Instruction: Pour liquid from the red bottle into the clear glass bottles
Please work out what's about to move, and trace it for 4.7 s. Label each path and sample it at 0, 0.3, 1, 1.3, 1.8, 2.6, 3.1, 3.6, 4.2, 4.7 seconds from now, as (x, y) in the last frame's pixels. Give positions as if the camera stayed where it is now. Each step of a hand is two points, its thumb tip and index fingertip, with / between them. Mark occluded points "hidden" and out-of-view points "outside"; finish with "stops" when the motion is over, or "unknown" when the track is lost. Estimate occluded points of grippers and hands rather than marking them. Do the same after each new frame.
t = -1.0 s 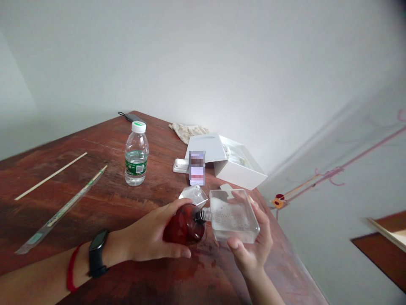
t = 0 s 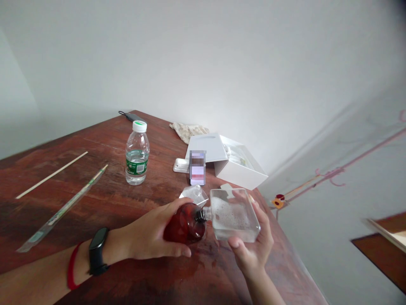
square clear glass bottle: (233, 215) (232, 215) (232, 215) (233, 215) (232, 215) (232, 215) (231, 214) (232, 213) (228, 212) (224, 207)
left hand: (194, 262)/(200, 207) (193, 262)/(199, 205) (194, 262)/(200, 212) (193, 262)/(200, 212) (193, 262)/(200, 211) (193, 261)/(201, 206) (193, 260)/(201, 205) (194, 259)/(200, 206) (191, 257)/(195, 203) (187, 249)/(192, 201)
right hand: (227, 238)/(248, 202) (228, 238)/(245, 200) (227, 237)/(248, 200) (228, 236)/(248, 200) (228, 235)/(249, 201) (229, 237)/(249, 200) (228, 238)/(248, 200) (228, 237)/(246, 199) (225, 230)/(242, 198) (217, 226)/(233, 192)

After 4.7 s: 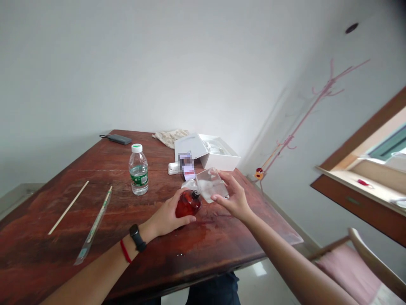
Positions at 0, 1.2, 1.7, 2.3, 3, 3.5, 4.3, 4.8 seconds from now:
right hand: (210, 198)/(215, 175) (208, 199)/(211, 173) (208, 199)/(209, 172) (208, 199)/(208, 172) (208, 200)/(207, 171) (207, 200)/(205, 171) (210, 196)/(216, 177) (211, 200)/(214, 177)

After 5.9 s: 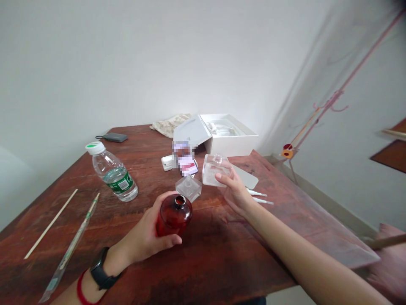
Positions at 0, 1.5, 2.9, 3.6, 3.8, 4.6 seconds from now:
square clear glass bottle: (216, 170) hidden (200, 184) stops

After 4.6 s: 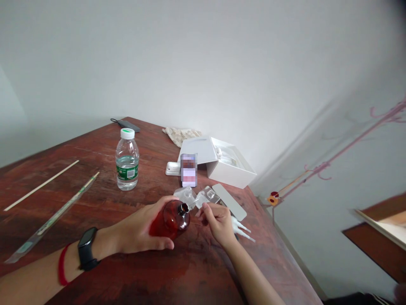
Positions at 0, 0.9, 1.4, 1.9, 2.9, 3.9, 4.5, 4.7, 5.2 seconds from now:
right hand: (203, 203)/(200, 227) (201, 205)/(198, 227) (201, 205)/(198, 228) (199, 207)/(196, 229) (198, 208)/(197, 230) stops

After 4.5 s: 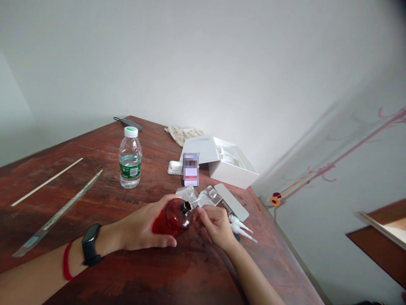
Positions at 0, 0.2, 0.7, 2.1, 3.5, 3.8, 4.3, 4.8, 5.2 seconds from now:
left hand: (178, 249)/(184, 202) (178, 248)/(184, 202) (177, 249)/(184, 202) (177, 248)/(183, 200) (177, 247)/(183, 200) (177, 241)/(181, 198) (179, 238)/(179, 196) (172, 240)/(174, 198) (169, 242)/(171, 199)
right hand: (199, 208)/(199, 231) (198, 208)/(198, 230) (198, 208)/(198, 230) (196, 205)/(196, 212) (181, 216)/(201, 186) (179, 214)/(198, 184) (180, 208)/(201, 181) (179, 213)/(200, 184) (182, 214)/(193, 194)

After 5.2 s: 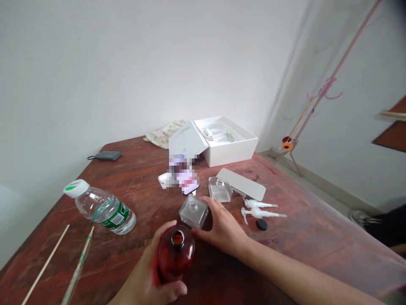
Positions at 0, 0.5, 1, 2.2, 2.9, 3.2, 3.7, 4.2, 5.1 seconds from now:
red translucent bottle: (176, 253) (177, 255) (184, 255) (174, 251) (172, 250) (172, 250) (172, 249) (172, 250) (171, 254)
square clear glass bottle: (193, 212) (196, 212) (198, 212) (202, 214) (200, 224) (200, 223) (201, 218) (201, 219) (203, 216)
left hand: (182, 294)/(173, 225) (176, 292)/(172, 226) (192, 299)/(182, 228) (190, 287)/(176, 226) (187, 285)/(177, 224) (186, 283)/(176, 223) (186, 281)/(176, 223) (187, 282)/(176, 223) (187, 293)/(179, 228)
right hand: (194, 230)/(196, 201) (199, 234)/(200, 202) (201, 231)/(201, 202) (209, 222)/(208, 195) (214, 229)/(201, 200) (212, 233)/(203, 199) (211, 224)/(203, 195) (208, 233)/(202, 197) (215, 228)/(205, 197)

